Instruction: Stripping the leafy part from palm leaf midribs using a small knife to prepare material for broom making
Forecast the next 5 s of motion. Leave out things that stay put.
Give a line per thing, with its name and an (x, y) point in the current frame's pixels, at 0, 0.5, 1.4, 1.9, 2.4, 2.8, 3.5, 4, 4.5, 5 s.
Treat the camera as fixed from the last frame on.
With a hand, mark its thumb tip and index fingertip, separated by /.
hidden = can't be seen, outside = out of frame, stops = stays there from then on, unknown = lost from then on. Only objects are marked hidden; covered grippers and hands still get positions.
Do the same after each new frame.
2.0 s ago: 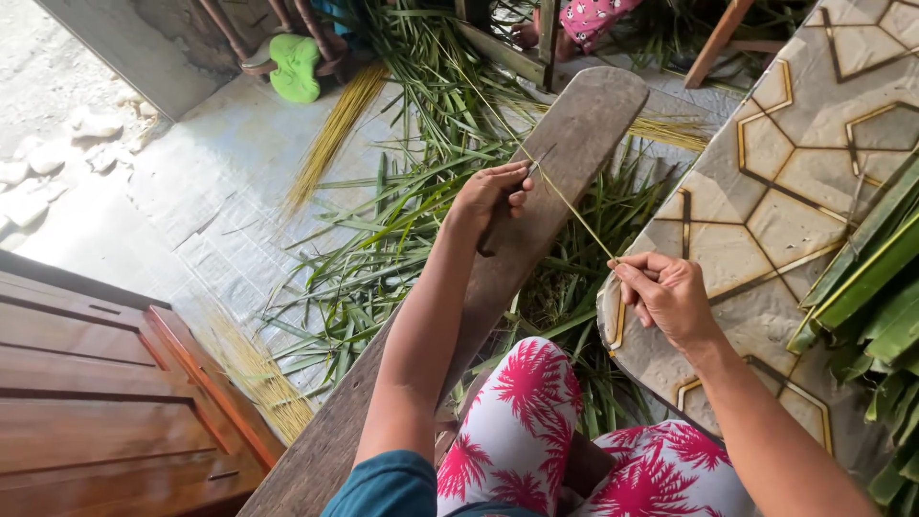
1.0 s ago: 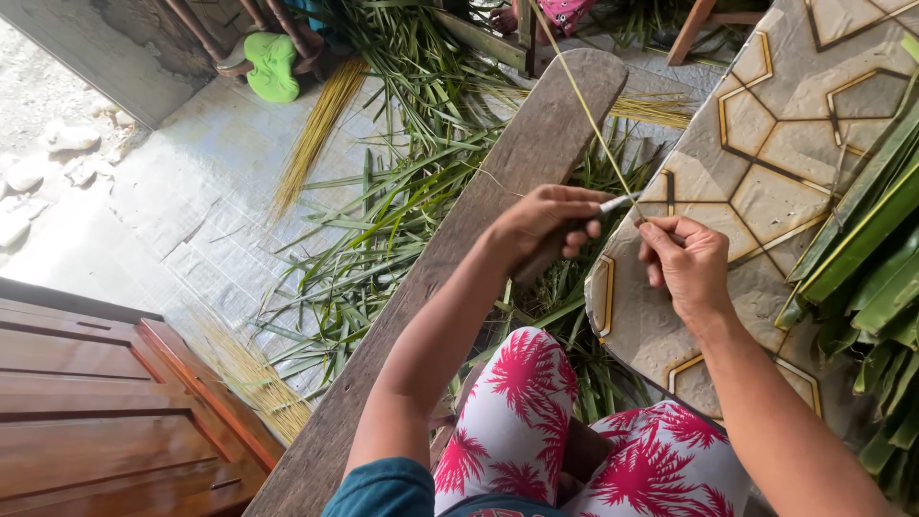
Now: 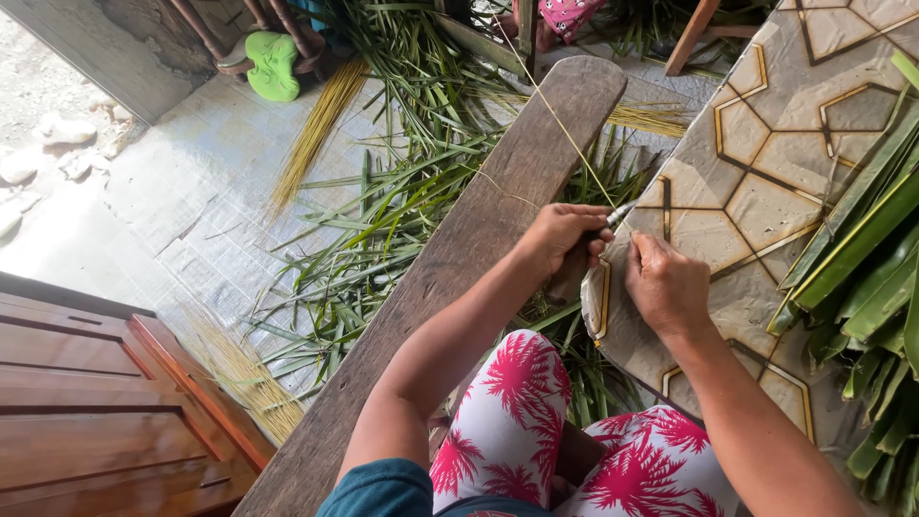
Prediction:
small wooden-handled knife: (589, 244) (540, 209) (547, 228) (579, 245) (512, 214) (449, 188) (592, 254) (540, 223) (489, 200) (433, 184)
thin yellow palm midrib: (557, 122) (531, 141) (543, 131) (553, 125) (527, 156) (469, 157) (520, 145) (524, 129) (498, 147) (456, 151)
left hand: (605, 217)/(610, 208) (547, 181)/(549, 174) (567, 193)/(573, 187) (606, 220)/(614, 213) (529, 178)/(534, 170) (447, 150)/(446, 140) (616, 228)/(623, 222) (566, 188)/(572, 180) (502, 161)/(505, 153) (432, 145)/(432, 138)
right hand: (635, 244)/(636, 246) (616, 256)/(612, 254) (633, 240)/(628, 240) (634, 239)/(631, 238) (617, 251)/(612, 246) (609, 253)/(605, 248) (640, 234)/(638, 227) (633, 237)/(625, 230) (620, 244)/(615, 239) (613, 247)/(609, 243)

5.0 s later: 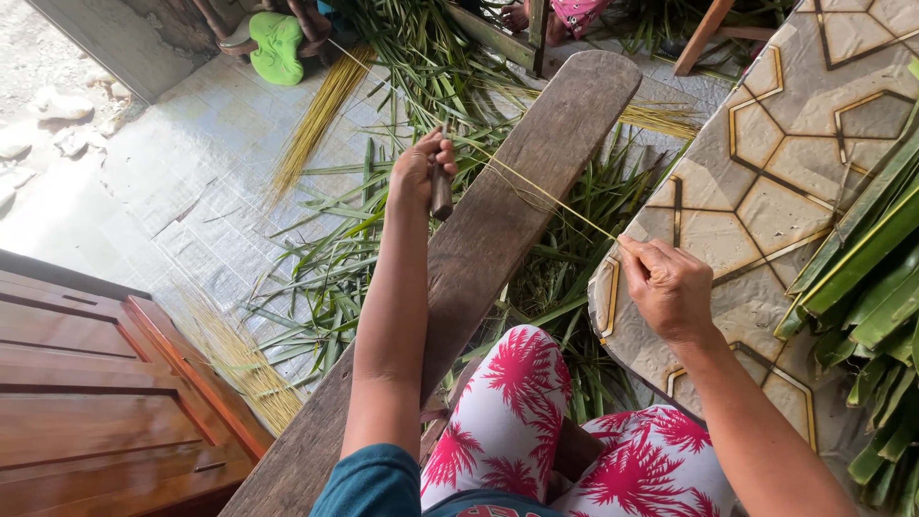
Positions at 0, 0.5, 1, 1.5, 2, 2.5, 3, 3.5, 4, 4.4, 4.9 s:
small wooden-handled knife: (439, 175) (540, 216) (590, 247) (538, 217) (499, 194) (439, 174) (547, 220) (596, 245) (530, 215) (529, 215) (542, 235)
thin yellow palm midrib: (467, 142) (556, 116) (560, 120) (548, 135) (522, 142) (487, 150) (704, 109) (776, 206) (723, 258) (734, 293) (781, 328)
left hand: (441, 135)/(440, 128) (564, 175)/(569, 176) (618, 222)/(628, 212) (561, 178)/(569, 167) (520, 155)/(524, 147) (436, 138)/(437, 132) (584, 189)/(582, 193) (636, 231)/(627, 227) (567, 189)/(560, 192) (561, 190)/(554, 196) (572, 178)/(577, 186)
right hand: (624, 246)/(621, 242) (651, 231)/(648, 227) (644, 233)/(644, 235) (634, 236)/(635, 235) (629, 241)/(628, 241) (662, 240)/(659, 241) (684, 217)/(681, 213) (677, 218)/(680, 211) (616, 256)/(627, 276) (634, 242)/(633, 228) (642, 243)/(639, 233)

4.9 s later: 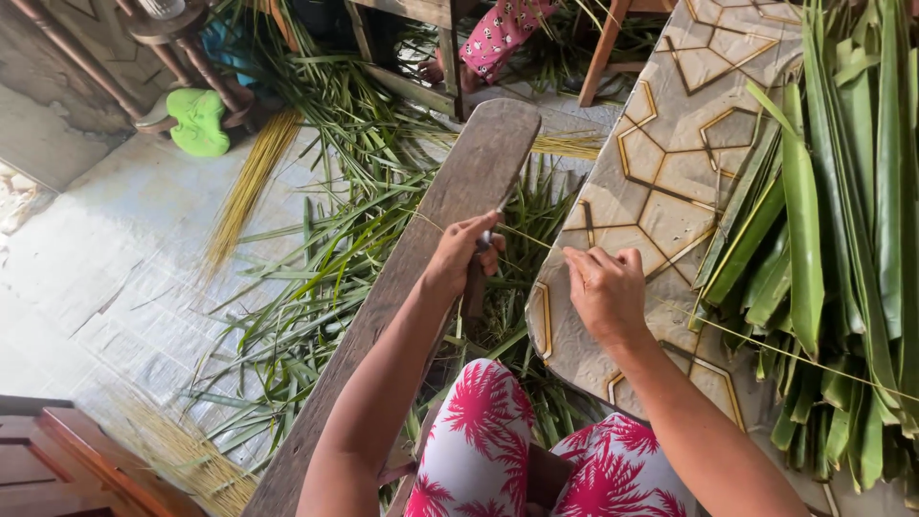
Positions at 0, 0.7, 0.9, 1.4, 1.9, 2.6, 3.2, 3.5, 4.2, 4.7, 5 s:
small wooden-handled knife: (478, 267) (465, 246) (446, 244) (450, 243) (455, 246) (498, 313) (486, 311) (476, 303) (487, 306) (472, 294) (498, 324)
thin yellow palm midrib: (696, 317) (685, 313) (675, 312) (645, 301) (585, 330) (543, 285) (548, 324) (562, 371) (548, 377) (579, 377) (593, 389)
left hand: (495, 211)/(502, 217) (468, 209)/(472, 211) (446, 204)/(452, 203) (454, 209)/(462, 204) (460, 210)/(467, 204) (525, 288)/(538, 278) (516, 279)/(525, 274) (504, 268)/(515, 262) (516, 275)/(524, 271) (494, 256)/(502, 250) (533, 293)/(541, 285)
right hand: (567, 261)/(563, 252) (568, 261)/(562, 252) (566, 262)/(562, 255) (569, 270)/(564, 261) (575, 337)/(564, 335) (539, 290)/(539, 294) (551, 338)/(548, 345) (568, 386)/(559, 392) (529, 309)/(523, 312) (537, 328)/(530, 326) (548, 307)/(543, 304)

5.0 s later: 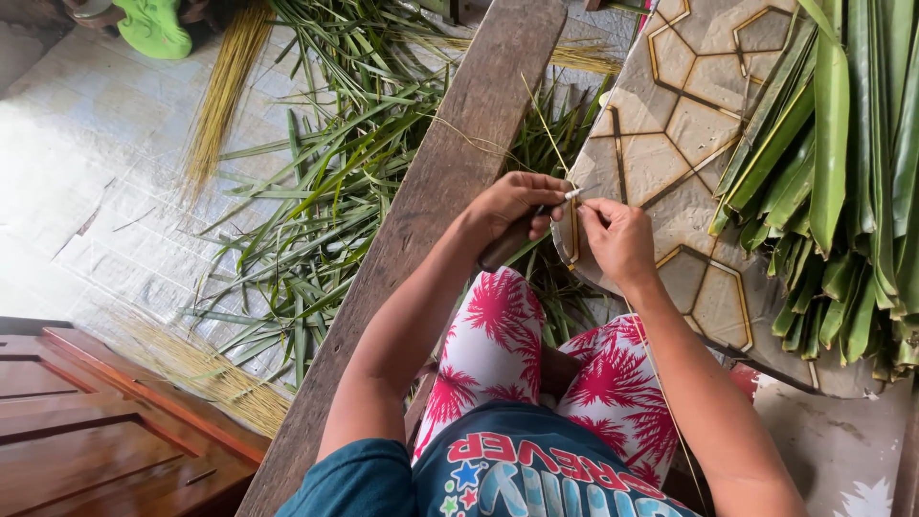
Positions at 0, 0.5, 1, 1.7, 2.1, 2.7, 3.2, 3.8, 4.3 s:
small wooden-handled knife: (526, 228) (485, 197) (484, 200) (470, 187) (505, 207) (484, 195) (486, 200) (493, 207) (493, 209)
thin yellow palm midrib: (620, 287) (608, 294) (601, 292) (614, 308) (607, 297) (595, 312) (612, 305) stops
left hand: (564, 195)/(571, 188) (515, 158)/(523, 151) (513, 161)/(523, 152) (495, 146)/(502, 135) (535, 173)/(546, 164) (510, 155)/(518, 146) (513, 157)/(523, 149) (524, 163)/(533, 150) (523, 169)/(536, 163)
right hand: (580, 209)/(574, 206) (576, 249)/(564, 246) (573, 249)/(563, 248) (589, 273)/(583, 268) (585, 254)/(578, 248) (573, 276)/(564, 271) (596, 266)/(584, 262) (581, 268)/(574, 265) (593, 268)/(582, 264)

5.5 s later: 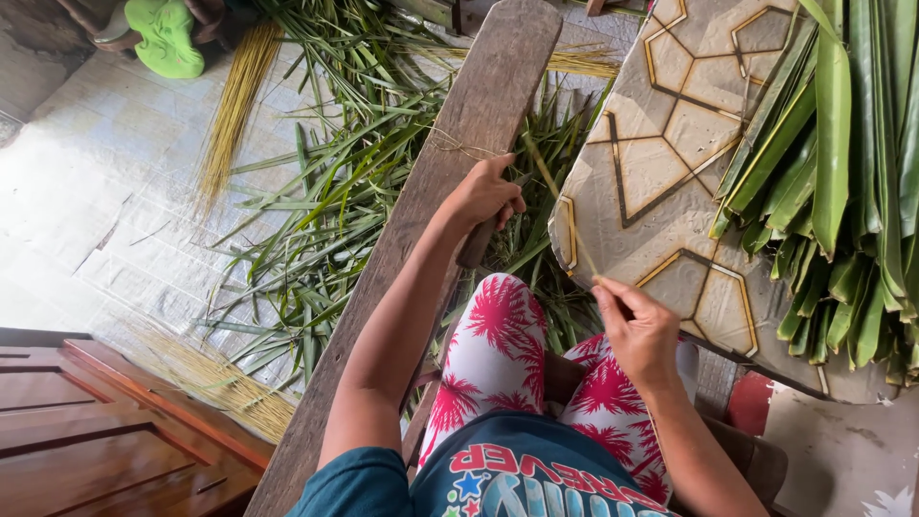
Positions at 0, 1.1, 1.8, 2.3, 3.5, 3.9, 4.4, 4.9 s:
small wooden-handled knife: (488, 223) (511, 207) (182, 279) (193, 432) (321, 255) (455, 151) (474, 151) (485, 148)
thin yellow palm midrib: (610, 302) (609, 278) (213, 377) (199, 423) hidden hidden hidden hidden
light green palm leaf: (830, 126) (830, 126) (830, 126) (830, 126) (830, 126) (830, 126) (830, 126) (844, 110)
left hand: (521, 191)/(515, 158) (572, 210)/(558, 210) (199, 277)/(195, 275) (210, 425)/(189, 443) (314, 191)/(329, 183) (445, 98)/(462, 86) (471, 110)/(488, 103) (480, 105)/(497, 98)
right hand: (595, 289)/(594, 277) (609, 287)/(609, 279) (670, 266)/(667, 264) (665, 246)/(659, 243) (370, 253)/(366, 219) (464, 111)/(474, 81) (502, 104)/(526, 76) (805, 186)/(872, 177)

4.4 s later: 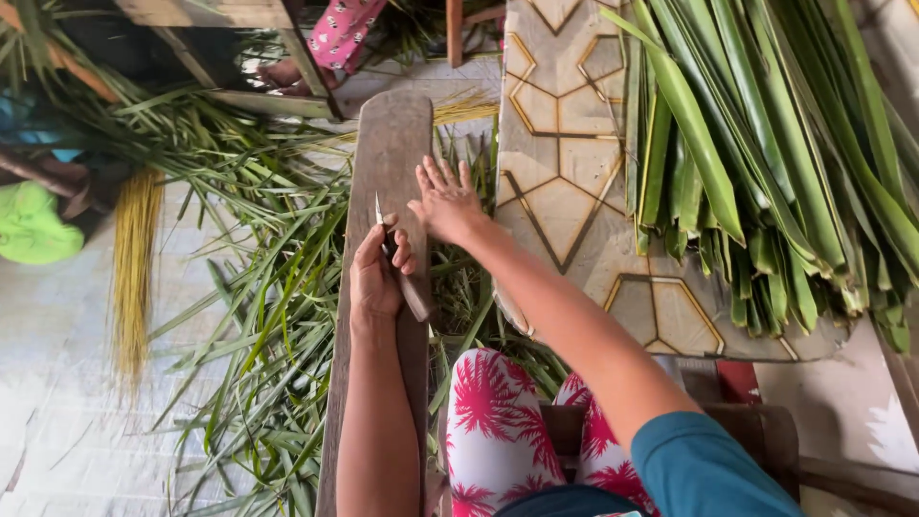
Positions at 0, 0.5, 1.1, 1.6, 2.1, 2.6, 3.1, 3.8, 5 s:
small wooden-handled knife: (398, 261) (408, 257) (412, 257) (412, 257) (413, 252) (417, 260) (437, 265) stops
light green palm leaf: (692, 122) (695, 119) (609, 103) (581, 139) stops
long dark green palm leaf: (722, 93) (722, 93) (722, 93) (735, 139) (776, 134) (616, 149) (572, 152) (559, 151) (575, 145)
left hand: (380, 227)/(395, 213) (387, 221)/(401, 208) (394, 223)/(408, 209) (396, 222)/(409, 208) (397, 221)/(411, 206) (401, 221)/(414, 210) (434, 224)/(452, 218) stops
right hand: (407, 205)/(419, 171) (696, 195)/(743, 170) (625, 190)/(623, 176) (772, 218)/(801, 203) (831, 220)/(851, 210) (717, 246)/(725, 232) (683, 254)/(694, 240) (674, 260)/(682, 250) (700, 257)/(699, 257)

